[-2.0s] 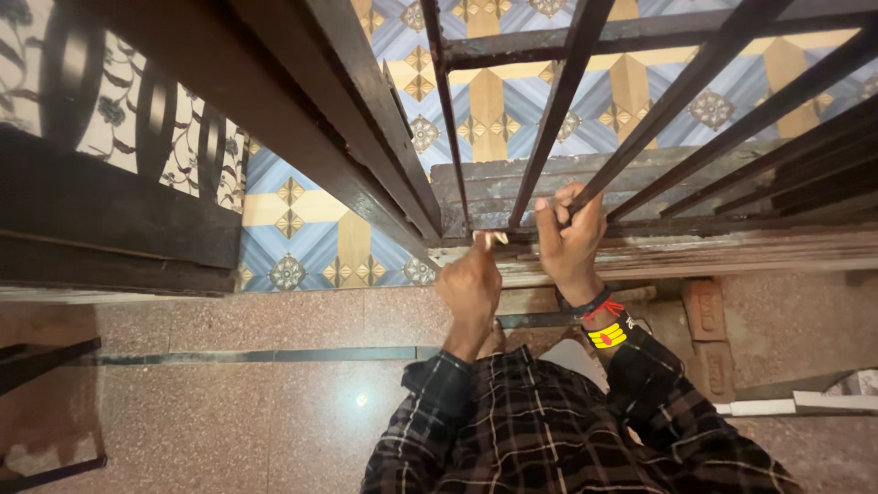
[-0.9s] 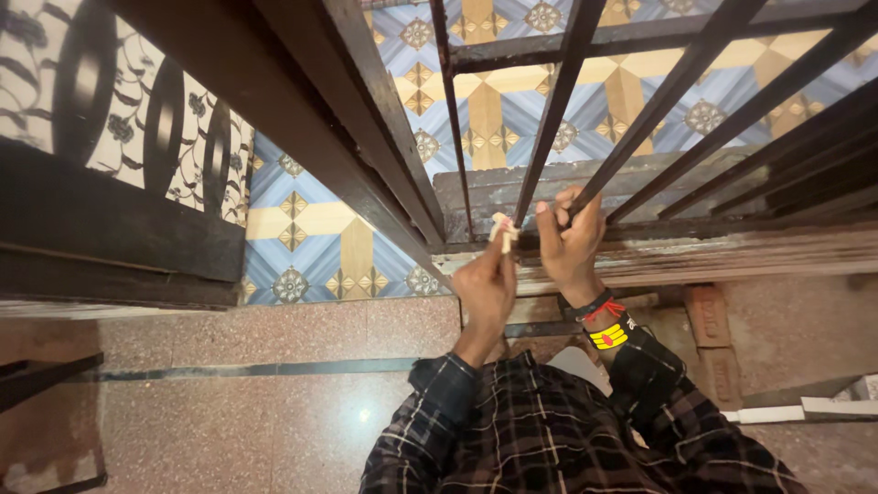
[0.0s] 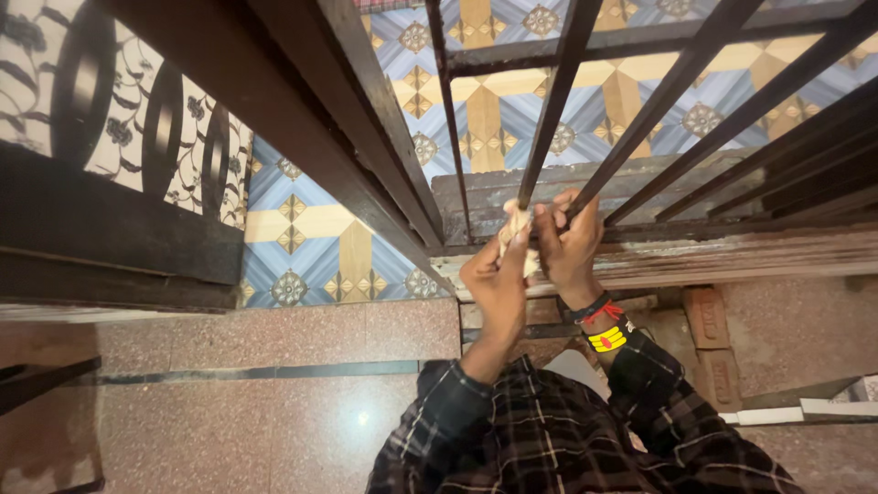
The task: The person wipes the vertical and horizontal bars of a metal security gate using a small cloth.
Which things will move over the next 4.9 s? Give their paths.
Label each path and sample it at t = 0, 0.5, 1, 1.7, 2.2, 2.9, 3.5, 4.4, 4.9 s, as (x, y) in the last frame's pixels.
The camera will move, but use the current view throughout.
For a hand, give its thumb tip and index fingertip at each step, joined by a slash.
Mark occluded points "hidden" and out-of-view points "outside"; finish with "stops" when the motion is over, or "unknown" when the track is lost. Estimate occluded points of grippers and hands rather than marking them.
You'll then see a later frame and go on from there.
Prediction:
small cream cloth: (517, 226) (530, 200) (528, 193) (533, 169) (552, 110) (557, 141) outside outside (472, 42)
left hand: (520, 236)/(522, 220) (537, 216)/(523, 199) (533, 200)/(521, 182) (543, 174)/(522, 156) (556, 135)/(537, 115) (556, 150)/(539, 110) (597, 9)/outside outside (498, 95)/(462, 70)
right hand: (540, 204)/(560, 199) (541, 209)/(561, 198) (548, 208)/(561, 200) (547, 205)/(563, 200) (546, 204)/(564, 202) (543, 210)/(563, 201) (541, 215)/(564, 188) (535, 215)/(569, 184) (540, 206)/(561, 199)

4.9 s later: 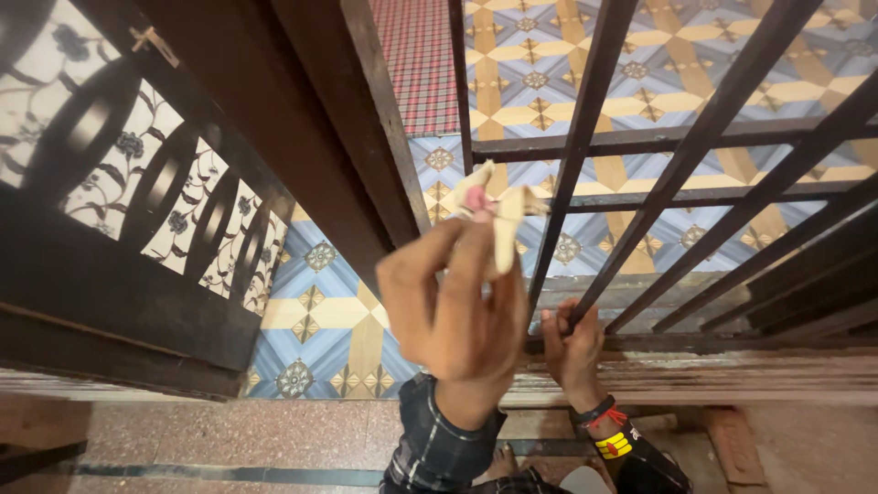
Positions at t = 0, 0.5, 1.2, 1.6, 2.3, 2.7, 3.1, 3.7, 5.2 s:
small cream cloth: (495, 209) (477, 181) (478, 181) (482, 255) (483, 304) (484, 320) (485, 335) (472, 335) (379, 195)
left hand: (511, 237)/(489, 226) (483, 203)/(463, 196) (479, 210)/(458, 198) (487, 262)/(472, 262) (488, 310)/(477, 314) (485, 328)/(476, 327) (485, 338)/(476, 335) (471, 335)/(463, 333) (383, 211)/(357, 203)

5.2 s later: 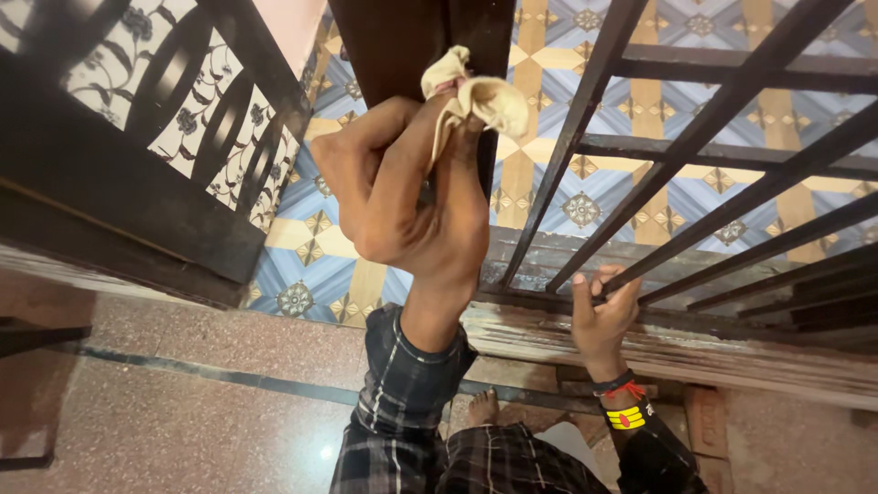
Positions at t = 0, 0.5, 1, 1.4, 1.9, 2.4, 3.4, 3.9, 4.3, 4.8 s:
small cream cloth: (471, 100) (468, 158) (468, 201) (472, 86) (470, 235) (468, 276) (525, 286) (584, 340) (677, 282) (686, 245)
left hand: (469, 123)/(443, 107) (462, 166)/(446, 154) (462, 210)/(455, 193) (467, 113)/(440, 94) (466, 242)/(458, 232) (467, 284)/(458, 275) (519, 290)/(514, 272) (575, 339)/(580, 318) (628, 314)/(618, 265) (608, 244)/(605, 257)
right hand: (578, 276)/(606, 268) (577, 275)/(603, 269) (577, 274)/(604, 267) (579, 275)/(605, 268) (578, 274)/(605, 267) (578, 275)/(605, 269) (581, 279)/(607, 268) (596, 338)/(600, 307) (698, 286)/(722, 266) (730, 233)/(723, 194)

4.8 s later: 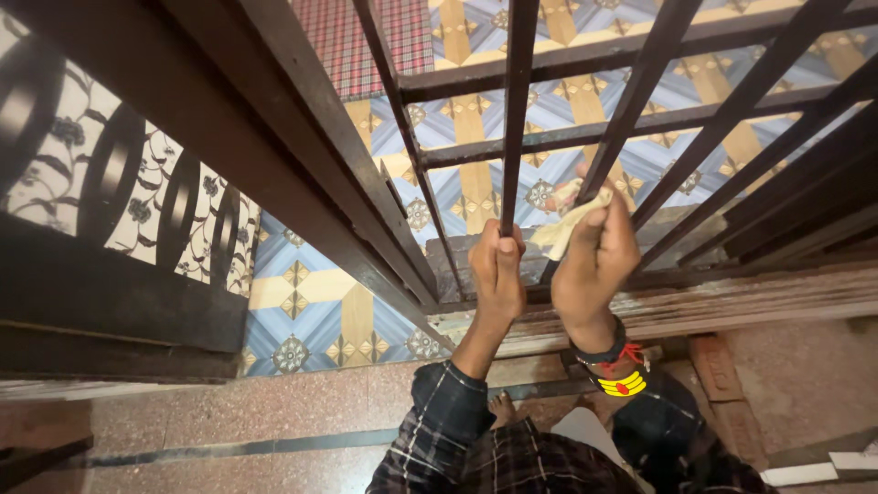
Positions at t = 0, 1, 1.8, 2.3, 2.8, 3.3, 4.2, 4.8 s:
small cream cloth: (568, 222) (559, 230) (568, 213) (555, 256) (559, 241) (570, 218) (572, 185) (550, 251)
right hand: (597, 204)/(587, 170) (581, 224)/(560, 210) (599, 208)/(558, 192) (577, 246)/(551, 234) (571, 243)/(551, 228) (590, 223)/(563, 201) (596, 186)/(571, 173) (558, 252)/(544, 243)

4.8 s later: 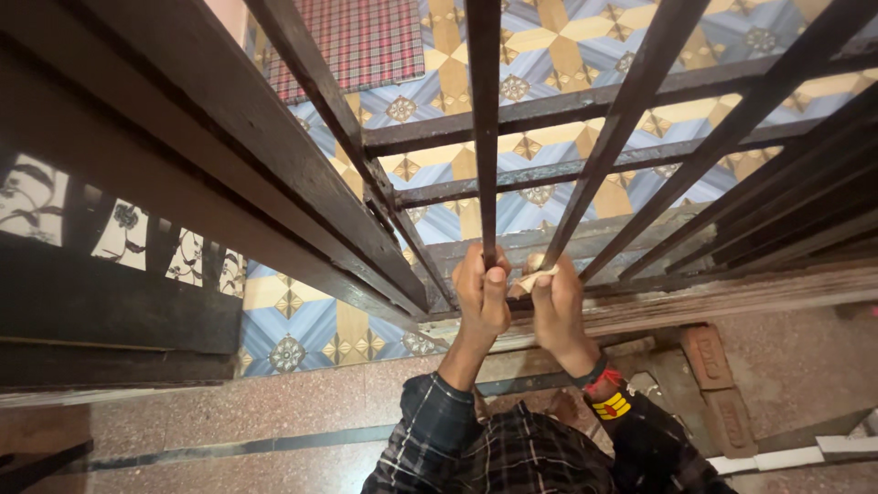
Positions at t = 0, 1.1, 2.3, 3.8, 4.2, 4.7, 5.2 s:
small cream cloth: (534, 274) (552, 222) (625, 220) (593, 264) (617, 236) (600, 258) (632, 214)
left hand: (496, 269)/(502, 262) (493, 268)/(499, 267) (499, 266)/(501, 268) (530, 266)/(479, 247) (612, 284)/(553, 233) (579, 229)/(586, 215) (581, 232)/(583, 215)
right hand: (541, 278)/(529, 264) (568, 224)/(551, 191) (655, 222)/(632, 186) (607, 265)/(582, 253) (655, 232)/(605, 233) (617, 260)/(586, 244) (673, 215)/(634, 187)

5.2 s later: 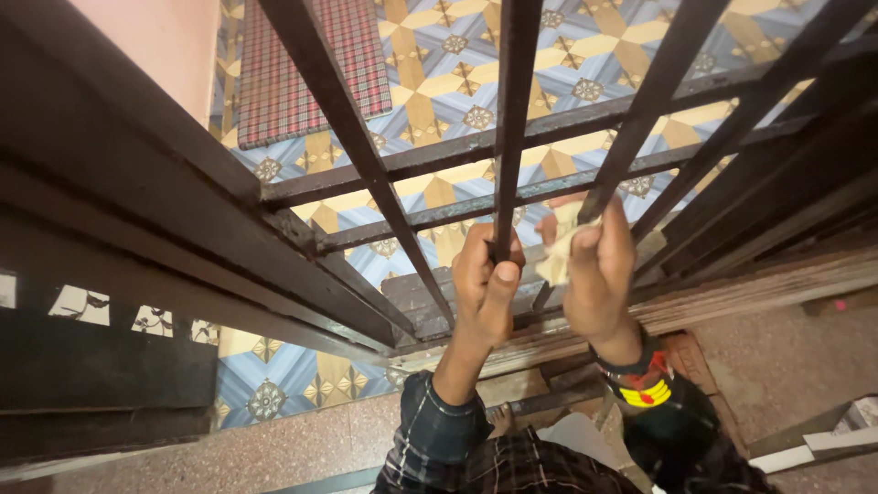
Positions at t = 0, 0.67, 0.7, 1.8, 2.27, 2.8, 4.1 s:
small cream cloth: (561, 242) (542, 304) (544, 302) (569, 253) (536, 304) (564, 253) (534, 308)
right hand: (594, 240)/(564, 215) (560, 291)/(537, 278) (566, 287)/(539, 274) (607, 243)/(563, 224) (550, 298)/(535, 283) (586, 255)/(557, 232) (546, 298)/(532, 282)

